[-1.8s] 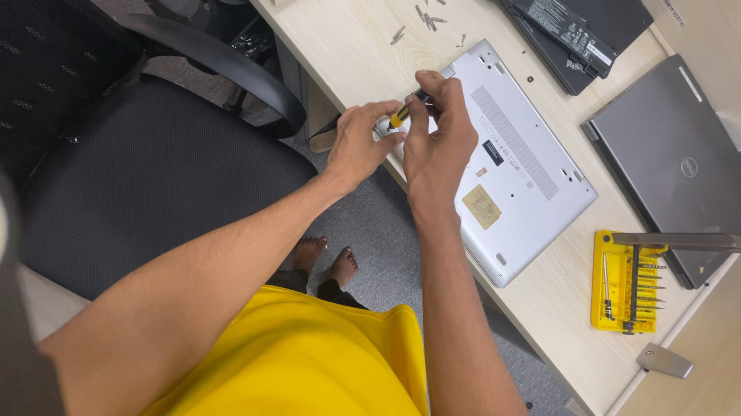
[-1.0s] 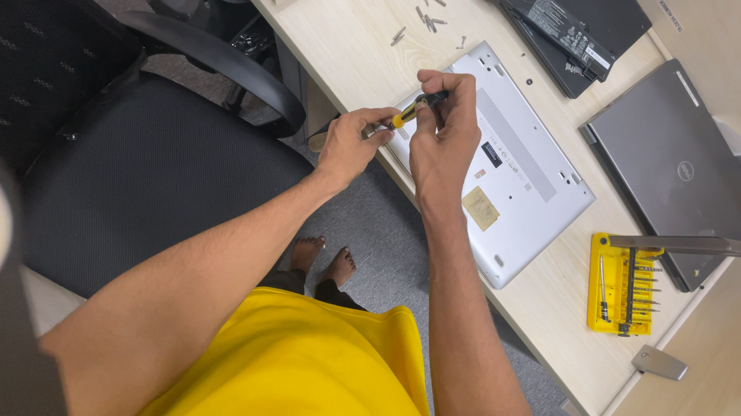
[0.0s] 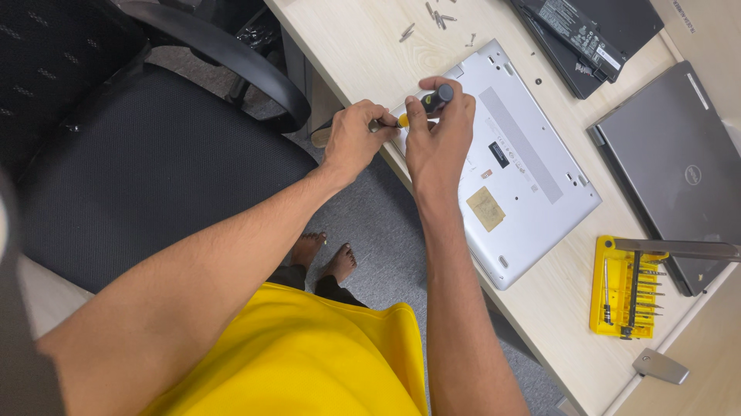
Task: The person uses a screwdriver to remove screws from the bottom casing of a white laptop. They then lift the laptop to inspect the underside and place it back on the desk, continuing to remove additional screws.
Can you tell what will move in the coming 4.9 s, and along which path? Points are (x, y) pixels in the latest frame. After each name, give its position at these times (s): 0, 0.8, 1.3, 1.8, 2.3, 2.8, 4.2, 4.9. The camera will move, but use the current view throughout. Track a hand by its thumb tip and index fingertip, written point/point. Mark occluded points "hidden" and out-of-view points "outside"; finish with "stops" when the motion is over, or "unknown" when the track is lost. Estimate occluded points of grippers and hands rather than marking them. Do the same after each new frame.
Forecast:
right hand: (411, 102)/(424, 86) (416, 96)/(430, 76) (419, 96)/(431, 78) (430, 110)/(439, 61) (429, 104)/(439, 73) (419, 102)/(432, 86) (431, 112)/(437, 82) (429, 112)/(436, 78)

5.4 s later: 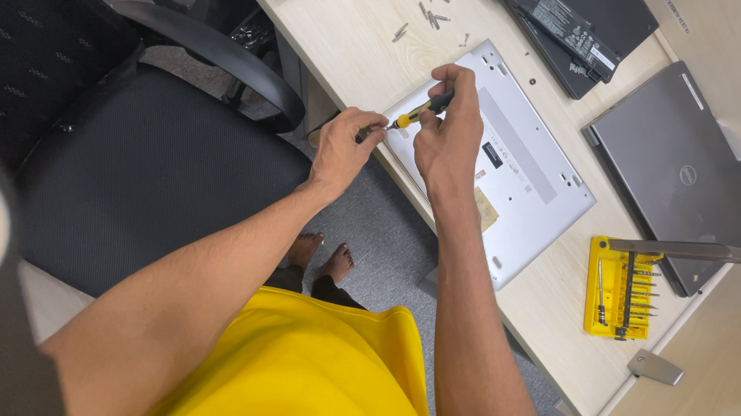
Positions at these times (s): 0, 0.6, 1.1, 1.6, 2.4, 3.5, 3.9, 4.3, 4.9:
yellow and black screwdriver: (420, 112) (458, 117) (609, 300) (601, 327) (585, 320) (592, 323) (601, 331) (570, 311) (561, 316)
left hand: (382, 134)/(384, 122) (394, 139)/(392, 131) (507, 276)/(528, 249) (510, 297)/(531, 271) (506, 297)/(528, 275) (503, 291)/(504, 280) (511, 295)/(512, 283) (521, 283)/(515, 276) (472, 103)/(439, 74)
right hand: (428, 116)/(435, 79) (461, 118)/(492, 82) (631, 292)/(684, 316) (607, 321)/(663, 340) (589, 312)/(640, 325) (597, 318)/(646, 335) (603, 331)/(645, 360) (565, 314)/(586, 335) (559, 258)/(545, 259)

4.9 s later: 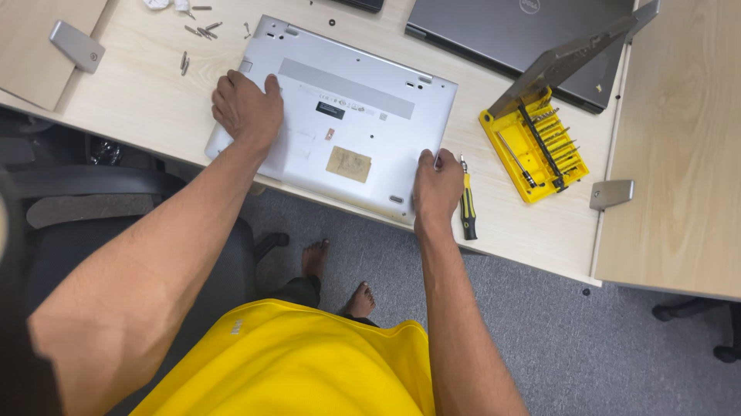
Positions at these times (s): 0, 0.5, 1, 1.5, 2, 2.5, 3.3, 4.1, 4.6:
silver-white laptop: (333, 121) (335, 111) (341, 110) (346, 118) (348, 108) (350, 58) (350, 3) stops
left hand: (273, 82)/(233, 78) (273, 63)/(256, 78) (274, 61)/(259, 64) (300, 43)/(282, 53) (297, 30)/(269, 30) outside outside outside outside
right hand: (426, 157)/(425, 164) (435, 150)/(428, 159) (427, 141)/(447, 144) (427, 130)/(446, 136) (445, 117)/(451, 119) (458, 80)/(453, 67) (503, 41)/(517, 46) (519, 9)/(525, 27) (520, 1)/(540, 12)

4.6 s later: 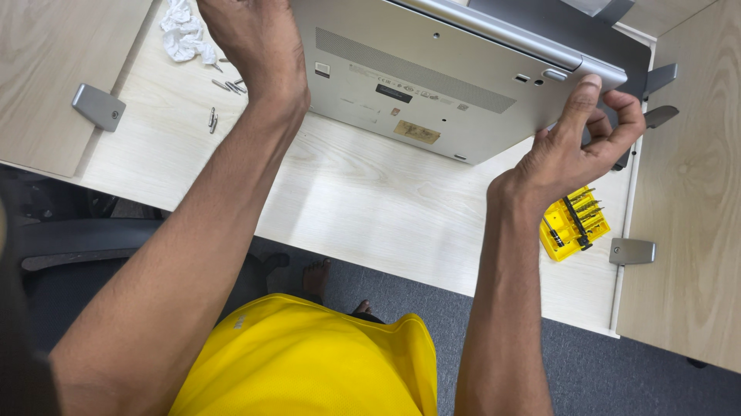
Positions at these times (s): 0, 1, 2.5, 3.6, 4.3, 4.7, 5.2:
silver-white laptop: (410, 79) (412, 76) (362, 168) (366, 166) (364, 169) (356, 163) (351, 167)
left hand: outside (294, 2)/outside (275, 116)/(277, 102) (276, 127)/(269, 122) (274, 134)/(265, 124) (263, 152)/(253, 144) (248, 196)/(230, 187)
right hand: (587, 89)/(603, 97) (513, 112)/(515, 111) (458, 169)/(462, 163) (462, 167)/(477, 161) (456, 179)/(480, 172) (454, 197)/(463, 193) (449, 235)/(457, 233)

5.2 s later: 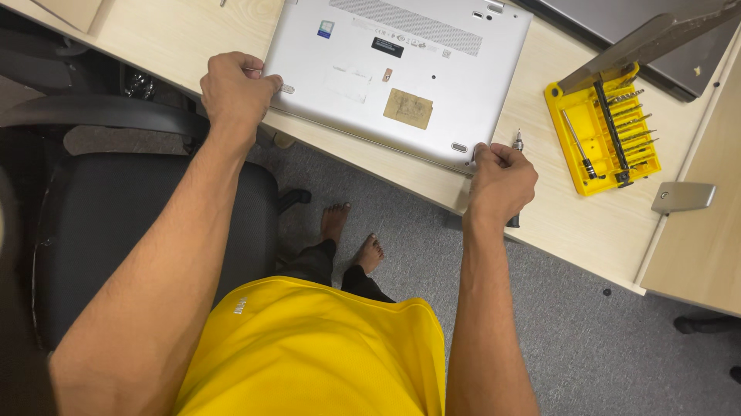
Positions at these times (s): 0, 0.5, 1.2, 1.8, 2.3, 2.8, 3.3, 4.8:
left hand: (277, 83)/(260, 71) (262, 73)/(263, 80) (280, 78)/(260, 80) (296, 73)/(253, 79) (313, 67)/(251, 51) (448, 71)/(446, 42) (484, 47)/(485, 6) (500, 73)/(486, 25)
right hand: (483, 150)/(491, 152) (497, 164)/(490, 157) (492, 164)/(488, 170) (480, 146)/(486, 163) (476, 135)/(475, 160) (511, 114)/(493, 147) (502, 113)/(490, 148) (477, 92)/(479, 127)

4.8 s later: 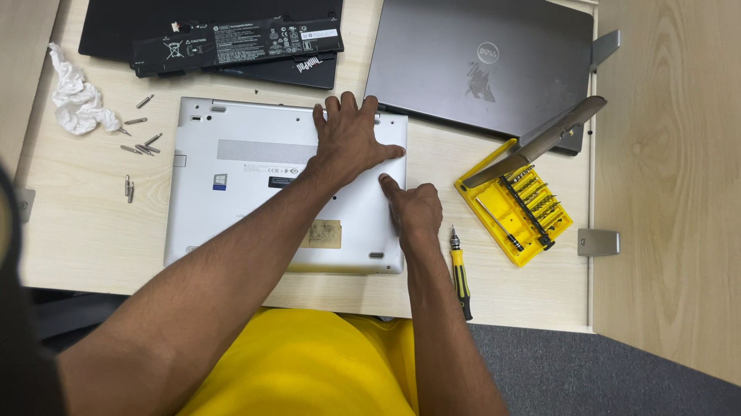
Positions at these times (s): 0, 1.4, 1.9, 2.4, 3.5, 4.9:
silver-white laptop: (287, 186) (278, 185) (277, 189) (271, 182) (263, 207) (253, 199)
left hand: (396, 155)/(369, 114) (400, 153)/(379, 118) (405, 156)/(384, 124) (288, 133)/(249, 99) (196, 237)/(132, 222) (177, 234)/(125, 242)
right hand: (381, 180)/(396, 206) (372, 177)/(399, 189) (373, 179)/(390, 197) (368, 181)/(395, 174) (371, 290)/(392, 265) (373, 252)/(372, 253)

